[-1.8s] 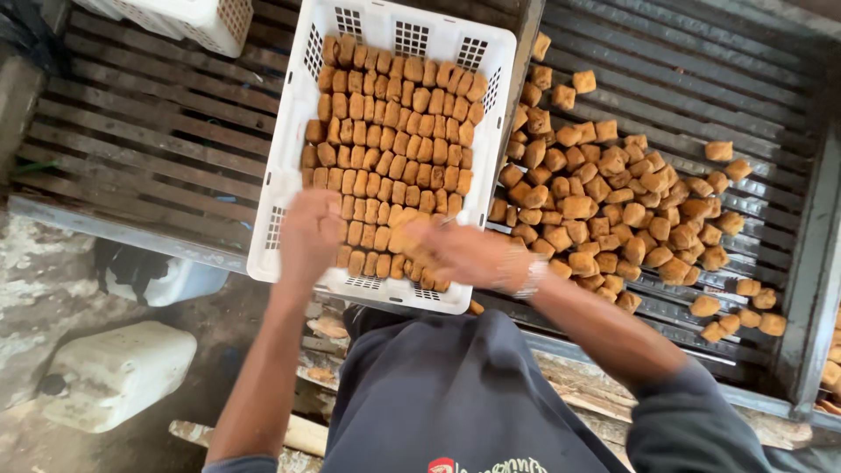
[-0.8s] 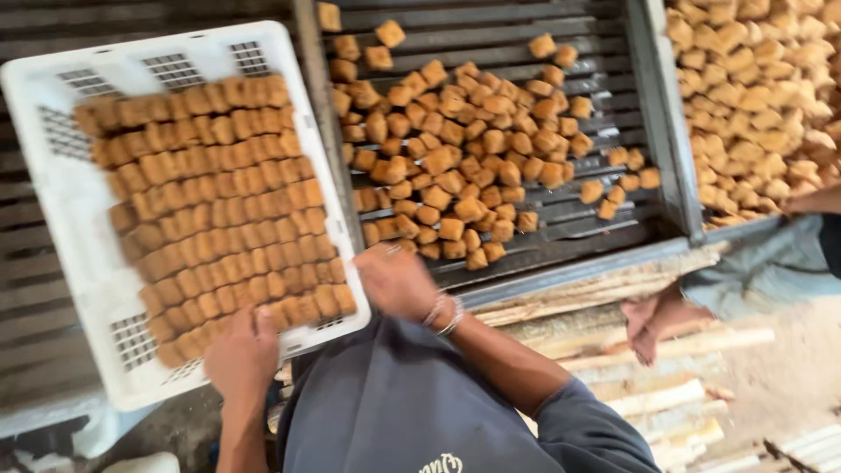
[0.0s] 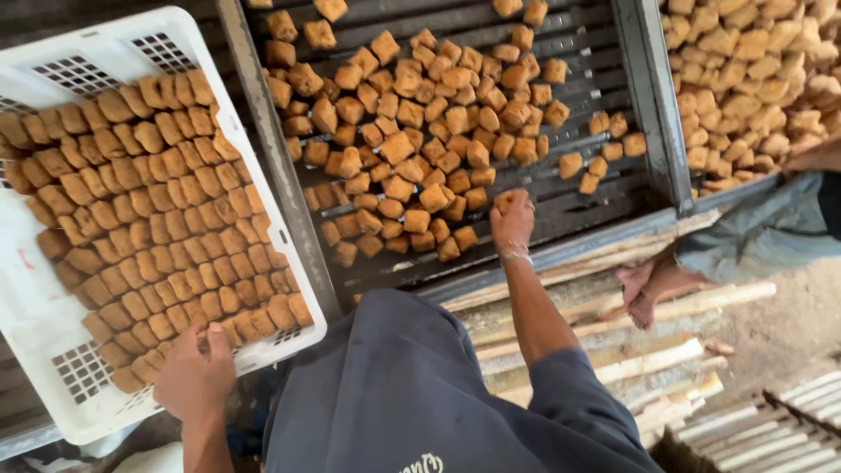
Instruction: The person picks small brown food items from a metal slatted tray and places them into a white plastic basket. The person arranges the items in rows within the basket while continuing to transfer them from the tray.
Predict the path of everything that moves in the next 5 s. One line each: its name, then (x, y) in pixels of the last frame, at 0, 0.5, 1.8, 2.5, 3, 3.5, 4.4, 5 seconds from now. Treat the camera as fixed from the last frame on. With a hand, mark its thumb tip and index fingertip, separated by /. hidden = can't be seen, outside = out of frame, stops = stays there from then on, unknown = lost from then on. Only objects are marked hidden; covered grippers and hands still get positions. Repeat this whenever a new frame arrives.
bunch of fried tofu cubes: (506, 202) (470, 223) (407, 192) (340, 175) (138, 363) (143, 364) (107, 394) (107, 394)
left hand: (211, 327)/(200, 325) (209, 325)/(197, 322) (205, 333)/(191, 326) (222, 357)/(214, 355) (180, 402)/(182, 391) (69, 370)/(106, 376) (192, 354)/(190, 360) (151, 343)/(149, 345)
right hand: (494, 210)/(510, 198) (457, 241)/(473, 215) (394, 221)/(425, 182) (331, 211)/(365, 139) (178, 360)/(121, 370) (170, 364)/(145, 364) (485, 190)/(486, 184) (432, 205)/(425, 192)

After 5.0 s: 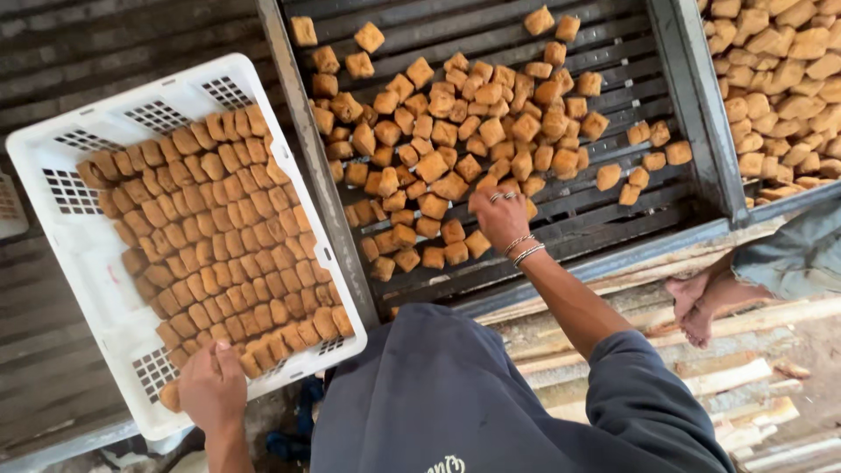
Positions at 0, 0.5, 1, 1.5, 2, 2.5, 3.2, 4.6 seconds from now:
bunch of fried tofu cubes: (490, 191) (494, 224) (540, 197) (483, 213) (518, 207) (506, 223) (452, 214) (274, 316)
left hand: (222, 341)/(220, 343) (226, 336)/(222, 340) (223, 338)/(220, 345) (223, 339)/(219, 340) (227, 342)/(220, 339) (225, 343)/(220, 340) (219, 351)/(214, 346) (242, 334)/(244, 318)
right hand: (480, 214)/(473, 201) (491, 236)/(501, 218) (521, 214)/(544, 196) (465, 230)/(492, 204) (490, 223)/(533, 197) (478, 240)/(514, 211) (421, 246)/(451, 203) (274, 324)/(274, 313)

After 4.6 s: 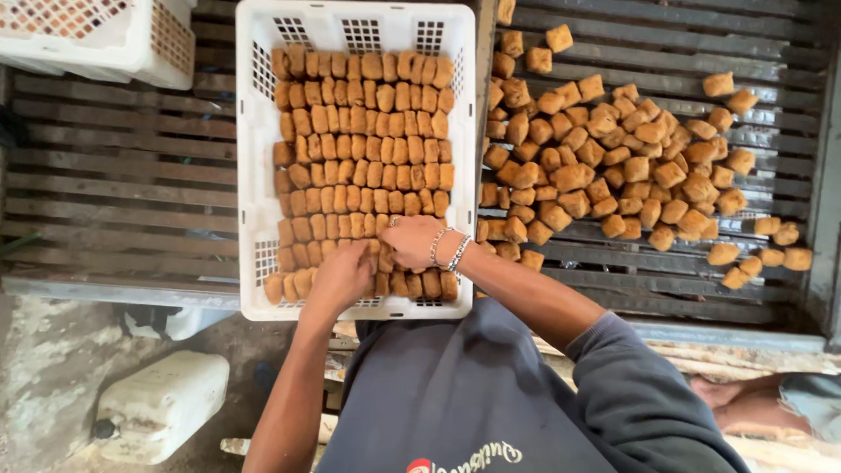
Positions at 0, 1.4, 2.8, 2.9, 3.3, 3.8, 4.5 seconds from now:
bunch of fried tofu cubes: (385, 252) (420, 257) stops
bunch of fried tofu cubes: hidden (507, 251) (531, 228) (535, 236) (512, 196) (294, 250) hidden
left hand: (366, 256)/(369, 243) (377, 266)/(367, 254) (376, 266)/(367, 256) (375, 267)/(366, 258) (387, 289)/(366, 263) (355, 289)/(348, 280) (317, 237)/(306, 238)
right hand: (393, 259)/(392, 250) (504, 255)/(516, 239) (531, 251)/(535, 234) (530, 249)/(530, 233) (481, 224)/(516, 195) (324, 258)/(283, 248) (338, 258)/(327, 244)

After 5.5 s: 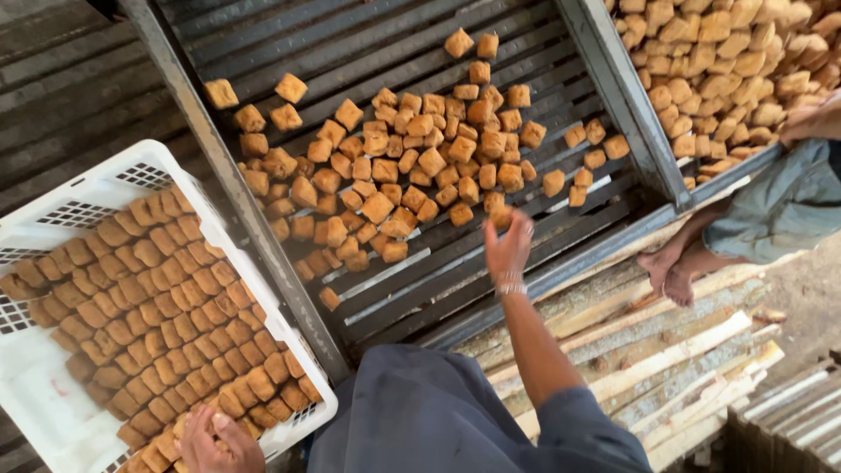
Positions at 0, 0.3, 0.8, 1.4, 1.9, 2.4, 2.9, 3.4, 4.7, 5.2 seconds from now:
bunch of fried tofu cubes: (498, 210) (497, 199) (453, 198) (387, 194) (429, 157) (439, 141) (458, 138) (440, 157) (449, 135) (416, 145)
left hand: (217, 410)/(211, 407) (217, 412)/(213, 407) (216, 414)/(211, 408) (219, 415)/(216, 407) (209, 417)/(209, 410) (217, 422)/(214, 415) (204, 430)/(199, 424) (202, 428)/(203, 424) (202, 431)/(201, 427) (202, 425)/(201, 419)
right hand: (481, 223)/(502, 214) (480, 202)/(498, 193) (439, 209)/(455, 194) (383, 215)/(396, 183) (398, 177)/(429, 144) (424, 167)/(447, 128) (425, 159)/(472, 122) (419, 176)/(464, 137) (417, 164)/(459, 124) (395, 180)/(433, 130)

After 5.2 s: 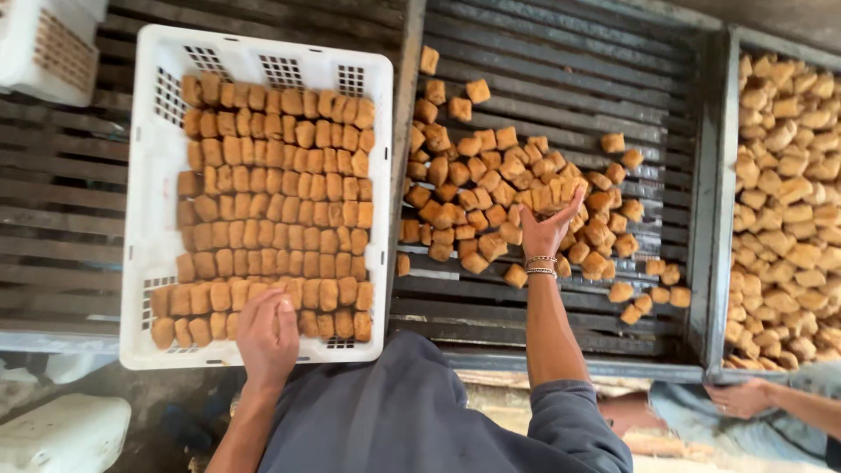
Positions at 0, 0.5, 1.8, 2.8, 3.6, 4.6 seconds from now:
bunch of fried tofu cubes: (552, 194) (537, 228) (306, 263) stops
bunch of fried tofu cubes: hidden hidden hidden (518, 268) (543, 228) (548, 223)
left hand: (285, 304)/(285, 299) (290, 299)/(290, 296) (283, 260)/(279, 264) (281, 283)/(253, 259) (282, 282)/(256, 260) (287, 286)/(259, 264)
right hand: (521, 210)/(582, 192) (519, 238)/(558, 217) (311, 275)/(326, 269) (517, 279)/(530, 271) (539, 245)/(553, 227) (527, 235)/(557, 215)

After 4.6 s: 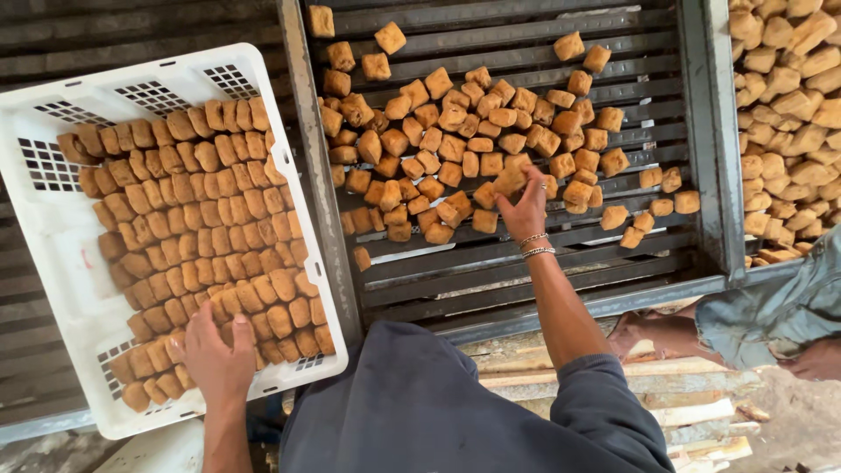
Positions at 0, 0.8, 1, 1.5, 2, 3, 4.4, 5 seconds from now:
bunch of fried tofu cubes: (513, 177) (510, 202) (533, 157) (540, 153) (105, 322) (160, 326) stops
bunch of fried tofu cubes: hidden hidden hidden hidden hidden hidden (550, 182) (459, 256)
left hand: (241, 320)/(208, 304) (239, 320)/(206, 303) (238, 323)/(206, 307) (245, 329)/(214, 323) (10, 375)/(10, 355) (136, 315)/(127, 316) (225, 335)/(223, 329) (224, 337)/(220, 332)
right hand: (492, 196)/(519, 167) (490, 212)/(520, 195) (515, 181)/(550, 160) (502, 158)/(559, 137) (174, 328)/(101, 311) (236, 265)/(228, 248) (545, 197)/(550, 176) (456, 271)/(467, 250)

